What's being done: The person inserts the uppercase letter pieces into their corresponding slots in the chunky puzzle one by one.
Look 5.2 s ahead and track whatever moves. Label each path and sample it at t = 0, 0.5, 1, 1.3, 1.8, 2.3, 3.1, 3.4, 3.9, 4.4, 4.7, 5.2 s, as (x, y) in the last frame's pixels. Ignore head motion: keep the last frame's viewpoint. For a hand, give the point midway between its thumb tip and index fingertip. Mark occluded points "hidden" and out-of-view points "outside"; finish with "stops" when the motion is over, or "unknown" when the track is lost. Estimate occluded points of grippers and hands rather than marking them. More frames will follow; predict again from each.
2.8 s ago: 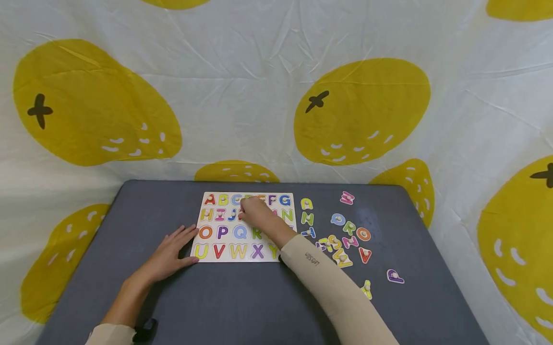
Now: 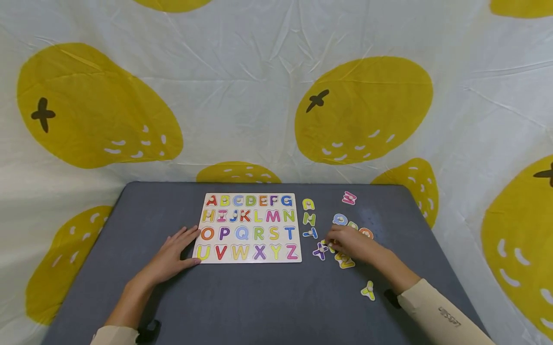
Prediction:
yellow-green letter L piece: (327, 244) (327, 243) (320, 240) (308, 235) (286, 224) (262, 217) (256, 217) stops
right hand: (334, 247) (335, 246) (325, 240) (315, 235) (292, 223) (271, 219) (261, 218) (260, 217) (261, 215) (259, 216) (259, 216) (278, 210)

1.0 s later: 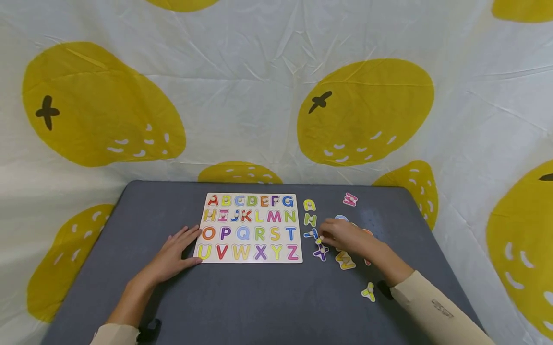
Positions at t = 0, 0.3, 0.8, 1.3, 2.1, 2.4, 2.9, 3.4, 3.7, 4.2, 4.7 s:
yellow-green letter L piece: (321, 241) (309, 235) (287, 224) (263, 217) (257, 217) stops
right hand: (326, 241) (316, 235) (293, 223) (272, 219) (262, 218) (261, 217) (262, 215) (260, 216) (260, 216) (279, 211) (318, 212)

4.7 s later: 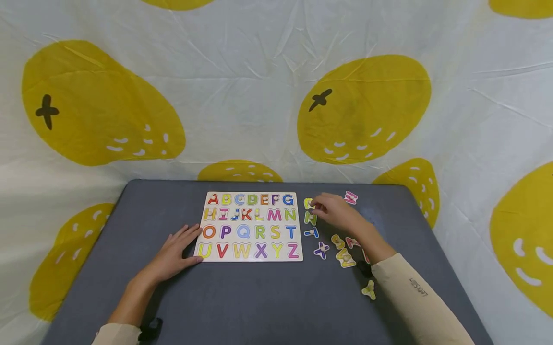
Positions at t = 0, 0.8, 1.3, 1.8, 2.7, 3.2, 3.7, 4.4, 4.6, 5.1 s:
pink letter M piece: (351, 197) (351, 197) (351, 197) (350, 197) (349, 198) (348, 201) (347, 200) (340, 200) (333, 200) (310, 206)
right hand: (318, 210) (379, 211) (374, 206) (359, 197) (357, 198) (355, 200) (357, 201) (348, 201) (340, 201) (318, 206)

